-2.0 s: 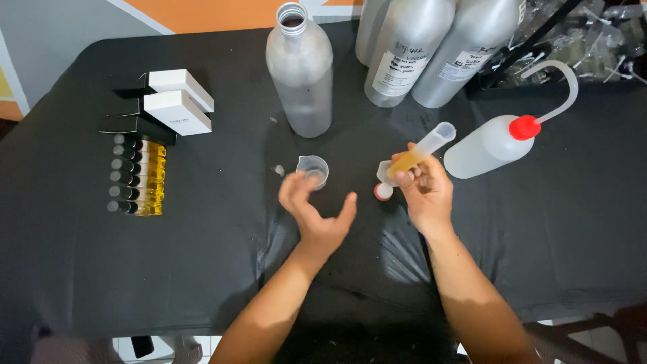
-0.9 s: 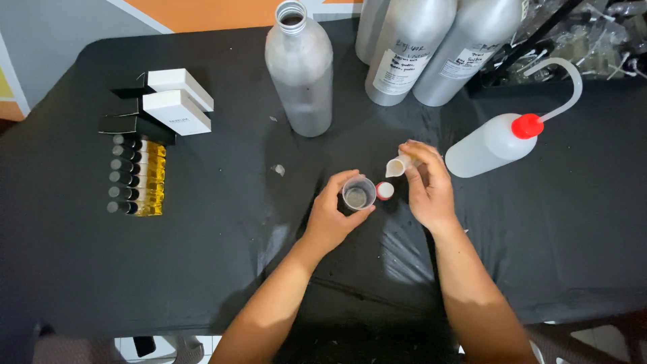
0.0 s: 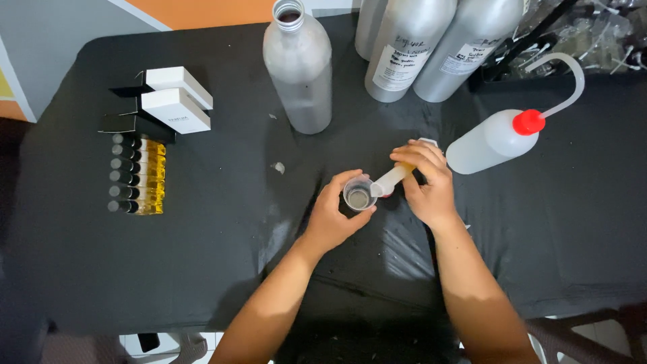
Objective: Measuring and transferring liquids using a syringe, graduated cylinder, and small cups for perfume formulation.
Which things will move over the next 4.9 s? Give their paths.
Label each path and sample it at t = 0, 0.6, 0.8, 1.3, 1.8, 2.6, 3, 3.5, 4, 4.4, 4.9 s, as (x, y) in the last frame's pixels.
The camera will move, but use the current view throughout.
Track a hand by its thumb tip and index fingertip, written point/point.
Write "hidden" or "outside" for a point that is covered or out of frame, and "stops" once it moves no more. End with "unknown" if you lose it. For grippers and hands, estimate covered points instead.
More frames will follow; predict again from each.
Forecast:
clear plastic graduated cylinder: (400, 171) (397, 172) (397, 173) (395, 174) (395, 175) (397, 175) (398, 175) (399, 176) (401, 176) (409, 173) (420, 171)
left hand: (374, 209)/(360, 171) (364, 212)/(358, 177) (370, 214)/(356, 183) (366, 203)/(358, 183) (351, 195)/(356, 181) (380, 216)/(362, 183) (378, 215)/(362, 184) stops
right hand: (408, 166)/(392, 155) (410, 163)/(393, 153) (409, 164)/(391, 156) (408, 164)/(386, 160) (408, 165)/(386, 161) (413, 163)/(387, 161) (415, 162)/(387, 160) (415, 163)/(390, 161) (415, 164)/(392, 163) (419, 160)/(397, 159) (435, 158)/(411, 155)

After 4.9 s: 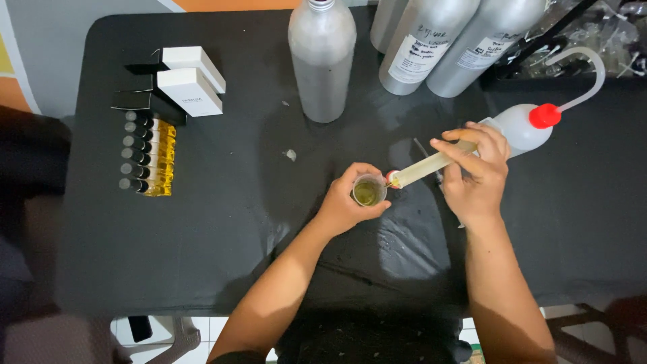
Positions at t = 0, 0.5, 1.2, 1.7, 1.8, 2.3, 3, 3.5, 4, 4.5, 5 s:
clear plastic graduated cylinder: (439, 160) (452, 152) (469, 144) (481, 137) (483, 136) (499, 127) (522, 108) (580, 70) (506, 135) (418, 169) (416, 168)
right hand: (453, 147)/(430, 143) (464, 139)/(442, 135) (484, 139)/(460, 127) (493, 127)/(471, 120) (496, 126)/(473, 118) (509, 119)/(485, 110) (533, 94)/(503, 84) (605, 31)/(579, 24) (516, 129)/(503, 106) (431, 160)/(420, 152) (429, 155)/(417, 147)

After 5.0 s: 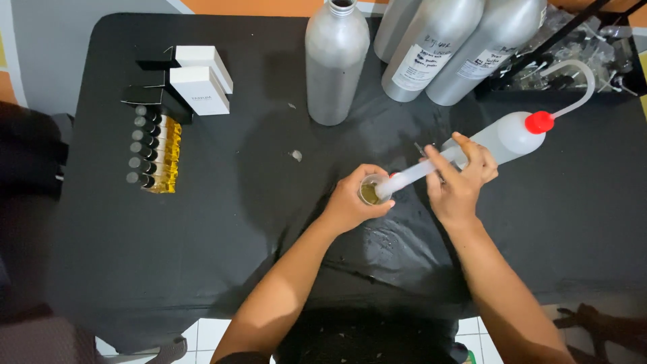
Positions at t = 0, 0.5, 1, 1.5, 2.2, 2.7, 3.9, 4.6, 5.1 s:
clear plastic graduated cylinder: (422, 169) (420, 174) (426, 166) (419, 173) (437, 213) (467, 244) (464, 245) (468, 246) (397, 244)
small clear plastic beaker: (374, 190) (373, 192) (374, 191) (374, 193) (337, 165) stops
left hand: (392, 205)/(383, 177) (390, 205)/(383, 180) (391, 206)/(384, 183) (393, 207)/(384, 184) (361, 171)/(343, 153) (364, 175)/(326, 140) outside/(313, 354) unknown
right hand: (434, 157)/(423, 149) (433, 157)/(419, 152) (437, 156)/(420, 149) (437, 159)/(417, 150) (417, 224)/(425, 214) (443, 248)/(452, 236) (446, 255)/(456, 229) (448, 253)/(461, 229) (389, 255)/(386, 235)

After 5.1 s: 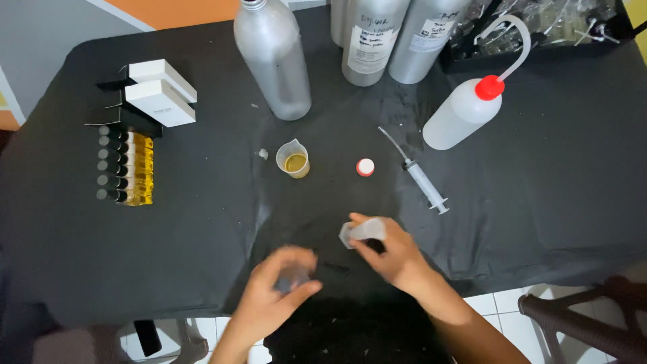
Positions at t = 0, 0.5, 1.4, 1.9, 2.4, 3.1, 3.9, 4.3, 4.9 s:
clear plastic graduated cylinder: (362, 232) (339, 244) (338, 230) (347, 232) (349, 227) (350, 223) (350, 212) stops
white wash bottle with red cap and curved spout: (462, 113) (462, 113) (422, 228) (398, 259) (401, 246) stops
left hand: (318, 283)/(311, 265) (345, 247)/(349, 234) (347, 242)/(343, 229) (354, 246)/(348, 233) (353, 251)/(360, 229) (350, 246)/(364, 225) (348, 232)/(363, 216) (347, 231)/(362, 214) (342, 232)/(356, 215)
right hand: (355, 243)/(352, 224) (407, 204)/(445, 174) (402, 255)/(417, 212) (384, 289)/(390, 241) (398, 274)/(382, 239) (399, 268)/(384, 233) (396, 272)/(382, 229) (397, 267)/(384, 228) (397, 274)/(387, 226)

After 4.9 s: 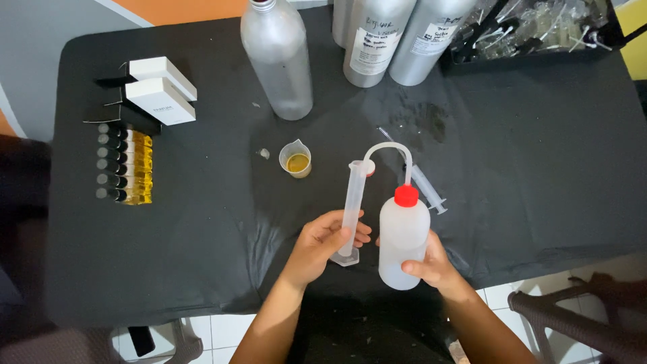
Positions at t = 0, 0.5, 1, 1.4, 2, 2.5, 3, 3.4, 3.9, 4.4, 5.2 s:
clear plastic graduated cylinder: (352, 211) (341, 234) (340, 234) (341, 234) (345, 235) (360, 226) (322, 175) (377, 233) (387, 231) (385, 231) (381, 230)
small clear plastic beaker: (296, 160) (296, 160) (296, 160) (296, 160) (296, 160) (296, 160) (296, 160) (296, 160) (296, 160) (300, 159) (313, 157)
white wash bottle with red cap and curved spout: (403, 241) (457, 183) (470, 116) stops
left hand: (349, 230)/(363, 213) (345, 239)/(346, 222) (343, 238)/(346, 226) (343, 239)/(347, 227) (347, 242)/(347, 226) (365, 238)/(356, 224) (335, 191)/(329, 168) (370, 236)/(378, 217) (335, 213)/(314, 192) (328, 173)/(293, 134) (334, 176)/(304, 136)
right hand: (401, 271)/(390, 224) (412, 206)/(450, 168) (441, 126)/(495, 98) (436, 139)/(490, 108) (377, 244)/(383, 223) (361, 244)/(366, 221) (366, 237)/(369, 214) (368, 239)/(377, 212) (374, 231)/(379, 218) (371, 231)/(379, 222) (366, 231)/(375, 218)

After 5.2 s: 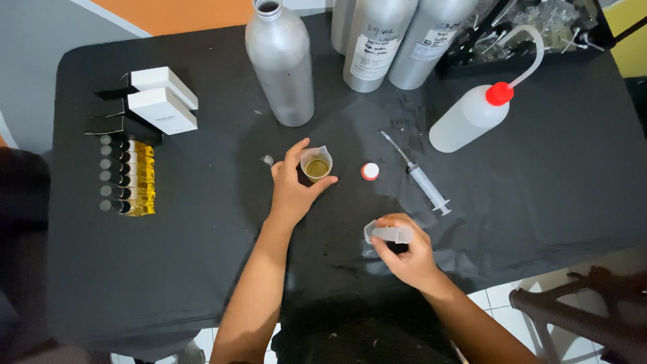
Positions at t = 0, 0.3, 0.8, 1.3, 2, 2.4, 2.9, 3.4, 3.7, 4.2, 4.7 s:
clear plastic graduated cylinder: (387, 234) (389, 234) (393, 166) (383, 134) stops
small clear plastic beaker: (316, 164) (314, 165) (326, 173) (331, 175) stops
left hand: (337, 181)/(306, 142) (333, 181)/(304, 144) (343, 194)/(322, 152) (348, 193)/(334, 156) (349, 192)/(338, 154) stops
right hand: (372, 235)/(380, 222) (377, 237)/(381, 223) (379, 173)/(392, 160) (386, 127)/(385, 121) (383, 130)/(375, 125) (381, 130)/(374, 126) (382, 130)/(375, 127) (384, 129)/(375, 130) (386, 128)/(378, 129) (389, 128)/(381, 129) (386, 130)/(375, 132)

